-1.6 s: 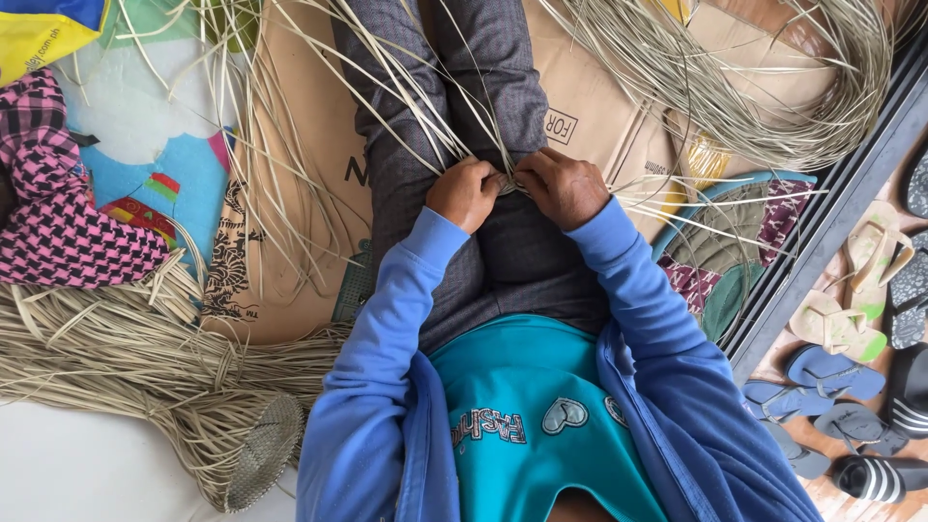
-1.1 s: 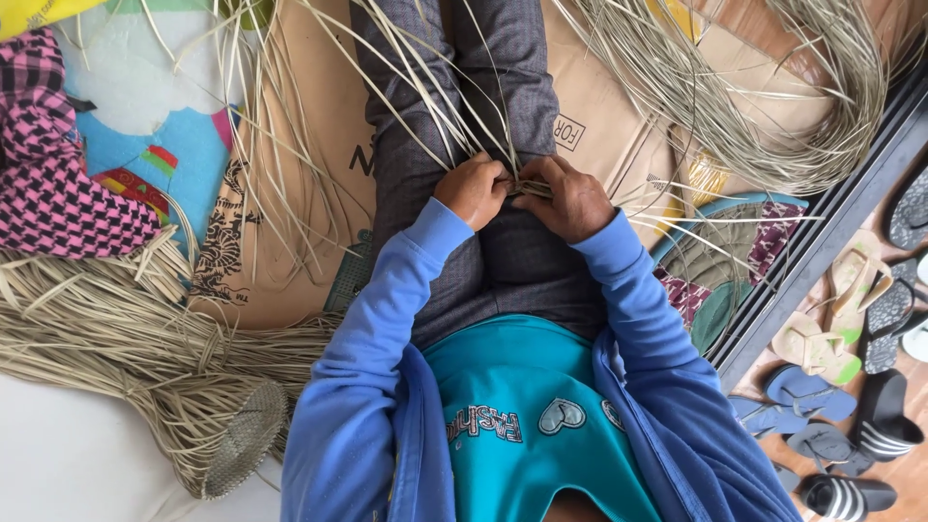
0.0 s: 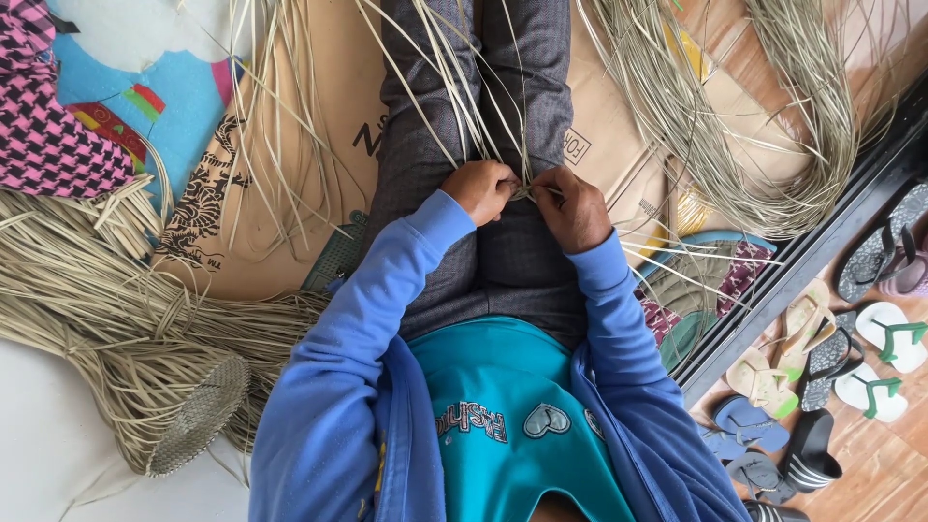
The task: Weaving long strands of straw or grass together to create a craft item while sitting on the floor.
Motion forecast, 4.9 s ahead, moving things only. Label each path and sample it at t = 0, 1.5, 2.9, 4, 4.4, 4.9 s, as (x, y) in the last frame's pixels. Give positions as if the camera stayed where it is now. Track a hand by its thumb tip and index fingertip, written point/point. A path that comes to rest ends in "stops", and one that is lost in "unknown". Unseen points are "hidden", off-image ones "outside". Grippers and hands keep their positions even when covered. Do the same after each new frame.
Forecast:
knotted straw weaving piece: (525, 190) (525, 185) (524, 185) (516, 194) (512, 195) (508, 198)
left hand: (511, 188)/(514, 188) (510, 186)/(514, 191) (507, 188)/(514, 183) (507, 204)/(511, 195) (500, 202)/(501, 196) (496, 201)/(496, 195)
right hand: (539, 192)/(537, 183) (531, 193)/(541, 183) (512, 218)/(528, 212) (624, 233)/(633, 238) (715, 299)/(795, 309) (508, 215)/(525, 199)

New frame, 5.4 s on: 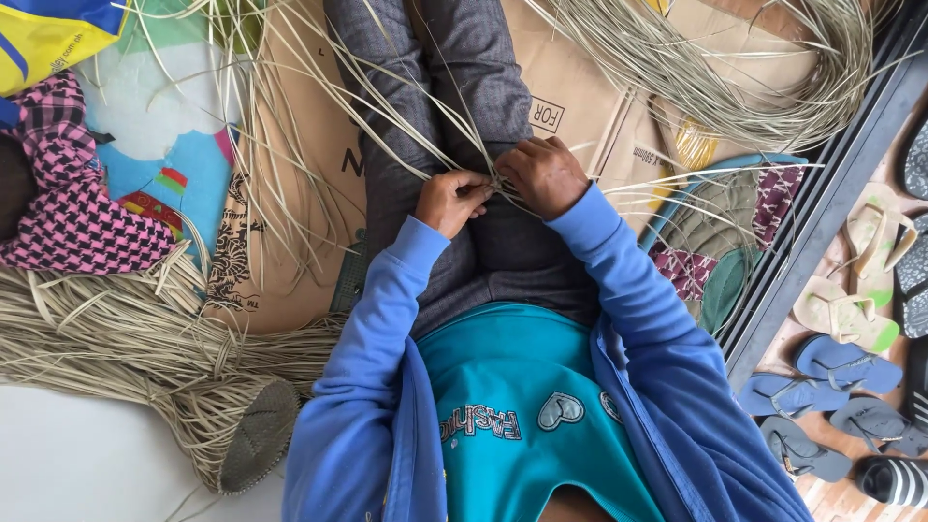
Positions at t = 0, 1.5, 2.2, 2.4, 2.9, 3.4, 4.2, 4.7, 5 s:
knotted straw weaving piece: (497, 184) (499, 190) (499, 196) (498, 189) (488, 199) (493, 195) (491, 196) (488, 165) (487, 167)
left hand: (489, 195)/(489, 185) (490, 197)/(489, 191) (495, 183)/(489, 196) (482, 179)/(484, 187) (480, 162)/(497, 187) (398, 39)/(428, 50) (499, 145)/(497, 147) outside outside
right hand: (497, 168)/(501, 165) (513, 212)/(505, 209) (493, 228)/(515, 201) (501, 209)/(518, 199) (497, 213)/(506, 204) (500, 206)/(505, 205) (498, 208)/(497, 198) (509, 182)/(509, 163) (504, 174)/(505, 151)

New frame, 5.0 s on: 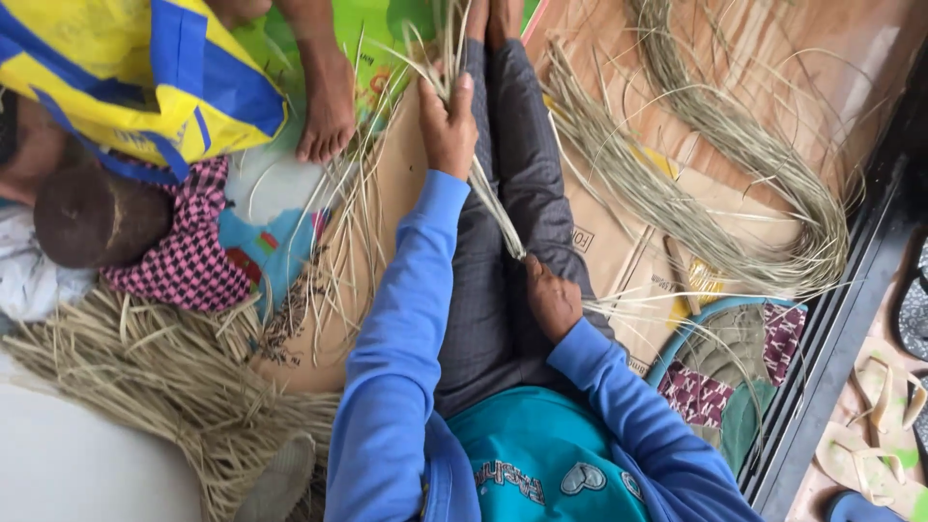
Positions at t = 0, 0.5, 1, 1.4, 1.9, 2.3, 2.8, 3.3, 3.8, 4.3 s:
knotted straw weaving piece: (519, 255) (520, 239) (524, 226) (523, 226) (514, 231) (520, 243) (526, 242) (518, 249) (519, 271) (514, 273)
left hand: (464, 82)/(456, 63) (486, 134)/(453, 97) (519, 234)/(516, 231) (516, 230)/(514, 223) (508, 238)/(506, 233) (523, 241)/(518, 239) (529, 244)/(523, 244) (518, 246)/(513, 249) (525, 271)/(521, 272) (518, 275)/(512, 278)
right hand: (531, 273)/(534, 257) (534, 259)/(530, 252) (531, 249)/(530, 235) (529, 250)/(530, 234) (526, 252)/(524, 233) (535, 255)/(529, 247) (539, 256)/(538, 248) (608, 302)/(605, 273) (608, 354)/(612, 294) (508, 325)/(509, 229)

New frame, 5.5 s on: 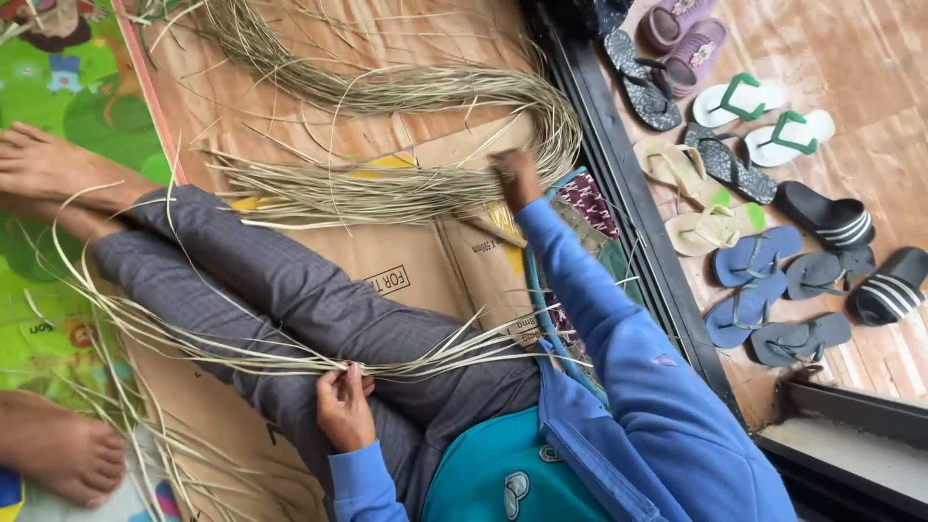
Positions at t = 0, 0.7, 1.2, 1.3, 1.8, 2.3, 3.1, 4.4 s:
long bundle of straw strands: (551, 145) (551, 145) (539, 142) (548, 148) (559, 161) (548, 175) (582, 191) (414, 171)
left hand: (358, 372)/(350, 369) (311, 394)/(275, 404) (293, 396)/(270, 400) (294, 394)/(272, 397) (287, 364)/(254, 361) (410, 227)/(357, 177) (301, 278)/(335, 309) (505, 256)/(482, 222)
right hand: (489, 173)/(487, 157) (366, 199)/(363, 177) (336, 214)/(344, 165) (349, 197)/(358, 177) (362, 186)/(364, 181) (398, 246)/(391, 220) (442, 318)/(421, 243) (511, 205)/(523, 192)

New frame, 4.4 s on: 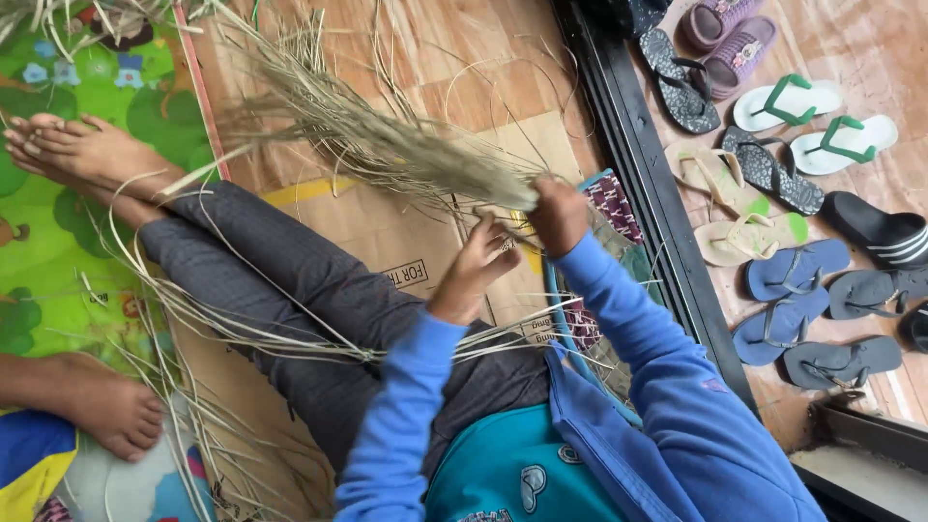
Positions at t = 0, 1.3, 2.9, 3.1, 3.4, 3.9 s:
long bundle of straw strands: (420, 167) (532, 191) (477, 296) (483, 293) (501, 281) (520, 260)
left hand: (510, 250)/(489, 215) (500, 295)/(489, 286) (432, 256)/(445, 275) (440, 251)/(456, 271) (456, 245)/(475, 264) (480, 226)/(492, 243)
right hand: (520, 197)/(533, 184) (541, 118)/(530, 92) unknown

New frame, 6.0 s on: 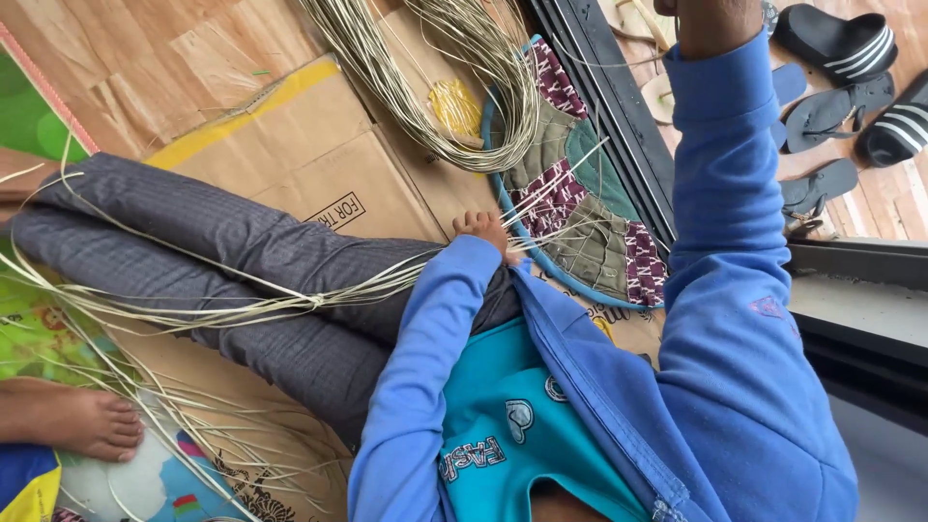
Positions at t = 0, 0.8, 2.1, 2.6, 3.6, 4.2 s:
single straw strand: hidden (571, 95) (369, 260) (346, 244) (317, 288) (270, 378)
left hand: (513, 245)/(495, 219) (506, 201)/(496, 191) (315, 266)/(314, 254) (205, 337)/(203, 325) (294, 294)/(293, 286) (197, 463)/(196, 456)

